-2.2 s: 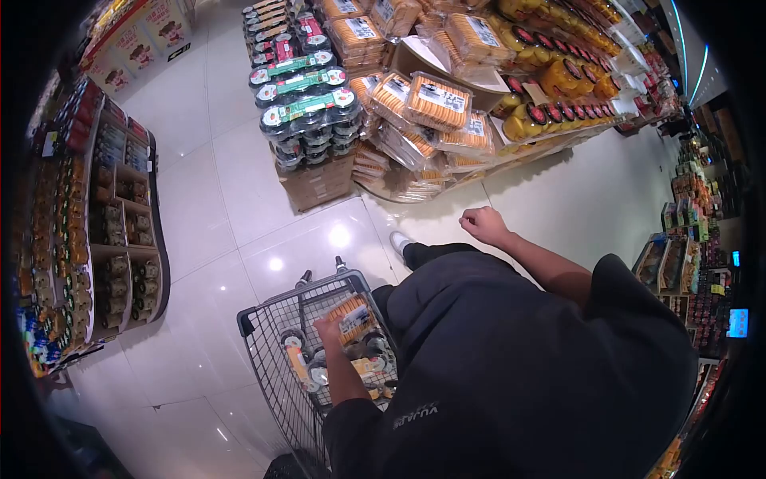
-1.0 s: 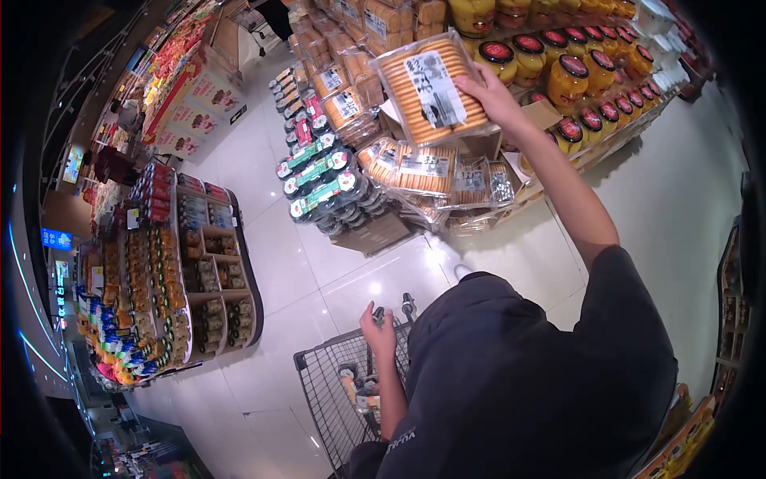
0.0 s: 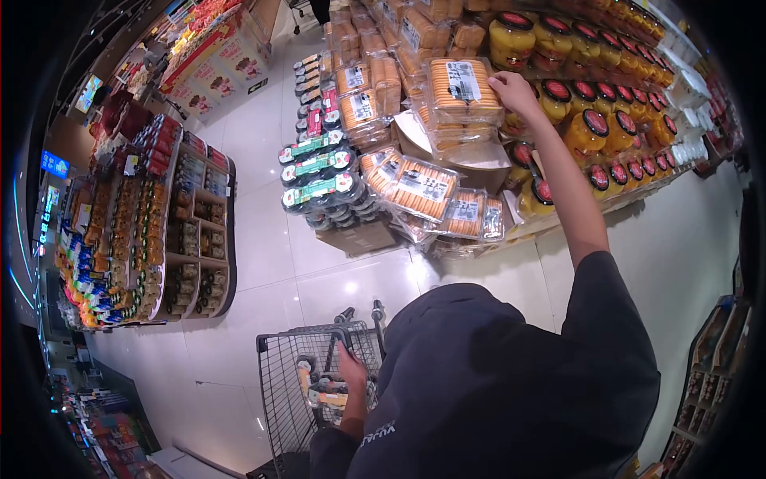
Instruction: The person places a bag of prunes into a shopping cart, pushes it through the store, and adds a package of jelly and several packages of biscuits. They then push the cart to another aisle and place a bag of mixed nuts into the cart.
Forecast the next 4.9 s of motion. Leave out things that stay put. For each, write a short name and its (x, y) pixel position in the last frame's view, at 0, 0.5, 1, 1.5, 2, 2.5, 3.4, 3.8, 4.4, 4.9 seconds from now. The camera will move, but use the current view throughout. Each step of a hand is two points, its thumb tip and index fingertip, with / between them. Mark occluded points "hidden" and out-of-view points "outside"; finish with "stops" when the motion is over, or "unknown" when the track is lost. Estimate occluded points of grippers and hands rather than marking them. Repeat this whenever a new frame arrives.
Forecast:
wire shopping cart: (317, 389) (330, 412) (333, 408) (299, 389) (263, 359) (246, 327) (211, 241) (193, 202) (205, 151) (214, 117)
left hand: (352, 354)/(338, 344) (364, 344)/(344, 332) (383, 423)/(382, 424) (343, 406)/(344, 411) (262, 455)/(250, 462) (249, 432)/(242, 437) (196, 322)/(193, 329) (190, 255)/(187, 266) (178, 198)/(177, 204) (183, 157)/(181, 163)
right hand: (488, 80)/(495, 75) (328, 306)/(315, 302) (370, 339)/(359, 337) (327, 320)/(320, 319) (296, 352)/(285, 351) (265, 314)/(255, 310) (233, 228)/(227, 226) (229, 216)/(222, 212) (228, 163)/(226, 155) (228, 129)/(229, 123)

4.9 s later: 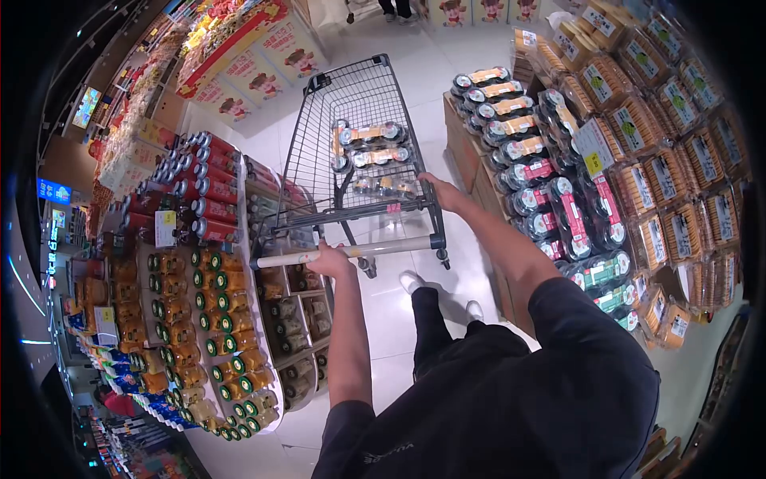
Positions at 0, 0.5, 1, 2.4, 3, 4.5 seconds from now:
wire shopping cart: (357, 153) (349, 100) (359, 71) (391, 51) hidden (401, 49)
jelly cup pack with orange label: (385, 184) (385, 184) (385, 184) (380, 87) (371, 78) (490, 113)
jelly cup pack with orange label: (370, 133) (370, 133) (370, 133) (370, 133) (370, 133) (423, 38)
left hand: (322, 242)/(314, 251) (305, 153)/(284, 167) (305, 114)/(277, 115) (382, 75)/(374, 74) (378, 62)/(366, 64) (432, 40)/(432, 32)
right hand: (421, 193)/(417, 181) (398, 135)/(396, 122) (382, 113)/(373, 97) (426, 44)/(428, 40) unknown

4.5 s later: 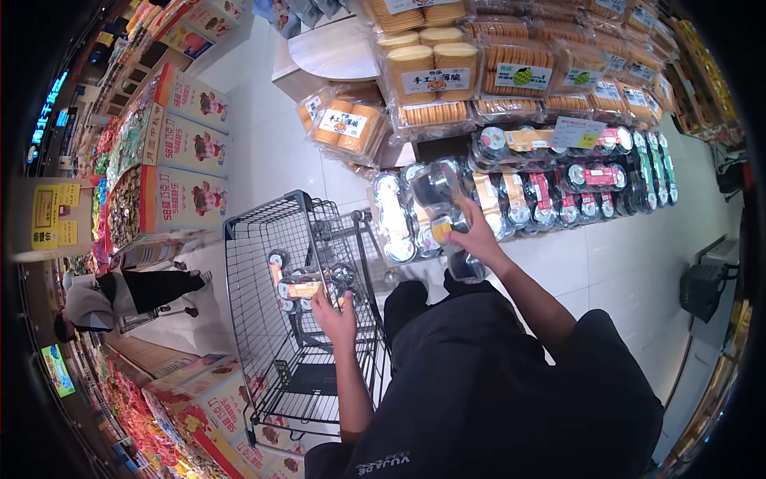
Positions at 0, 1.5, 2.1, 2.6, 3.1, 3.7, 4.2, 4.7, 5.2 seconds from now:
jelly cup pack with orange label: (445, 222) (484, 187) (470, 185) (478, 184) (495, 179) (498, 180) (496, 182) (495, 179) (481, 181)
jelly cup pack with orange label: (314, 290) (269, 305) (420, 210) (433, 198) stops
jelly cup pack with orange label: (279, 279) (279, 279) (279, 279) (279, 279) (278, 277) (284, 274) (288, 276) (290, 275) (280, 298)
left hand: (347, 294)/(323, 287) (253, 313)/(251, 302) (432, 206)/(402, 209) (428, 197)/(403, 189) (284, 275)/(277, 275) (289, 284)/(269, 275) (292, 286)/(271, 278) (291, 289)/(274, 278) (284, 304)/(259, 295)
right hand: (448, 234)/(456, 208) (455, 242)/(459, 222) (459, 232)/(484, 201) (463, 233)/(480, 200) (469, 233)/(478, 200) (475, 235)/(483, 202) (475, 236)/(484, 202) (481, 236)/(487, 203) (470, 235)/(473, 203)

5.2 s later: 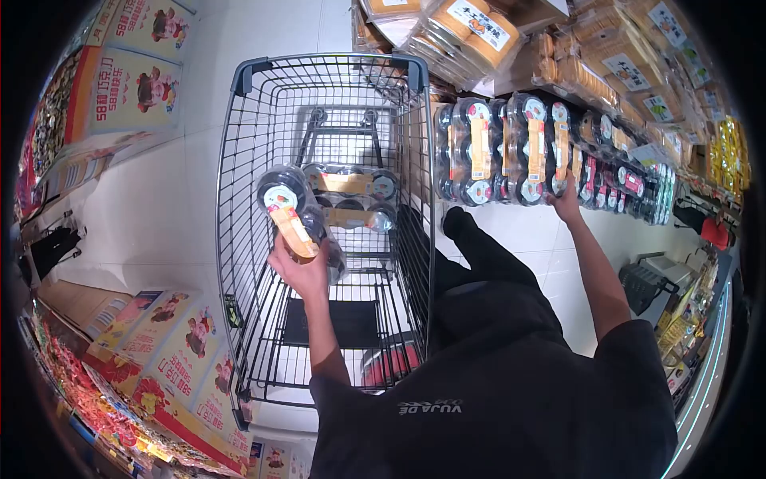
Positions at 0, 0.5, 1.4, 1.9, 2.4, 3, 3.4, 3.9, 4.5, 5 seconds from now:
wire shopping cart: (329, 228) (329, 228) (329, 228) (327, 220) (337, 248) (345, 236) stops
jelly cup pack with orange label: (297, 230) (475, 182) (509, 158) (503, 156) stops
jelly cup pack with orange label: (349, 182) (349, 182) (349, 182) (349, 182) (349, 182) (356, 192) (351, 213) (508, 208) (582, 195) (565, 170)
jelly cup pack with orange label: (352, 217) (352, 217) (352, 217) (352, 217) (352, 217) (352, 217) (352, 217) (352, 217) (357, 217) (357, 255)
left hand: (323, 246)/(281, 231) (519, 219)/(473, 180) (526, 183)/(505, 141) (430, 209)/(421, 174) (441, 241)/(427, 216) (358, 171)/(357, 190) (352, 203)/(342, 202) (469, 273)/(440, 221) (359, 197)/(355, 214) (365, 247)/(353, 242)
right hand: (547, 195)/(562, 168) (541, 196)/(567, 171) (545, 200)/(572, 173) (541, 198)/(568, 171) (543, 197)/(567, 170) (553, 224)/(572, 202) (561, 225)/(576, 206) (525, 277)/(541, 187) (580, 205)/(586, 187) (569, 179)/(570, 162)

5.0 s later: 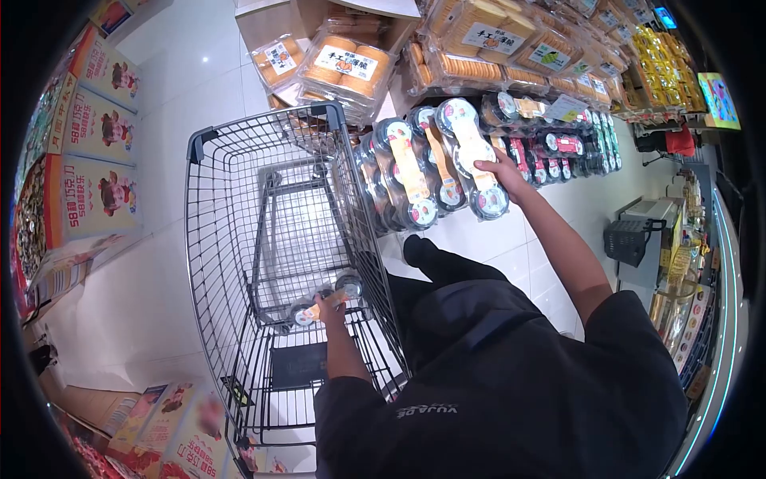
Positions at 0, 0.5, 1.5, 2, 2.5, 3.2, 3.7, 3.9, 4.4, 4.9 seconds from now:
wire shopping cart: (291, 275) (291, 275) (291, 275) (291, 275) (303, 312) (312, 342) (272, 327) (248, 309) (206, 272) (173, 217)
jelly cup pack with orange label: (327, 304) (305, 298) (441, 152) stops
left hand: (331, 295)/(321, 294) (288, 314)/(291, 303) (472, 153)/(422, 155) (372, 305)/(335, 315) (343, 427)/(330, 419) (367, 432)/(367, 424) (328, 412)/(330, 408) (303, 401)/(307, 398) (257, 356)/(264, 352) (224, 296)/(221, 290)
right hand: (476, 164)/(478, 149) (471, 154)/(469, 143) (483, 151)/(484, 138) (515, 167)/(516, 150) (445, 292)/(432, 271) (387, 310)/(389, 272) (339, 287)/(335, 237) (309, 264)/(305, 215) (260, 217)/(251, 169) (249, 242)/(229, 208)

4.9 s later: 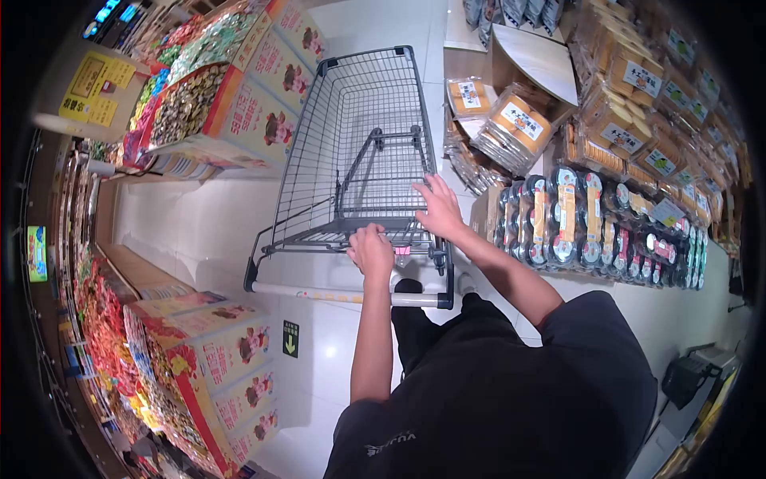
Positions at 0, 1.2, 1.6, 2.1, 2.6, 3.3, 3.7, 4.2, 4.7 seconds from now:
wire shopping cart: (359, 168) (340, 66) (347, 33) (355, 13) outside outside outside outside outside
left hand: (380, 236)/(379, 232) (296, 135)/(302, 125) (296, 90)/(305, 84) (312, 48)/(319, 45) (329, 21)/(338, 20) (331, 8)/(337, 7) outside outside (283, 5)/(280, 0)
right hand: (420, 210)/(417, 182) (374, 129)/(376, 118) (368, 80)/(370, 72) (388, 45)/(389, 31) (397, 15)/(401, 15) outside outside outside (309, 4)/(314, 2)

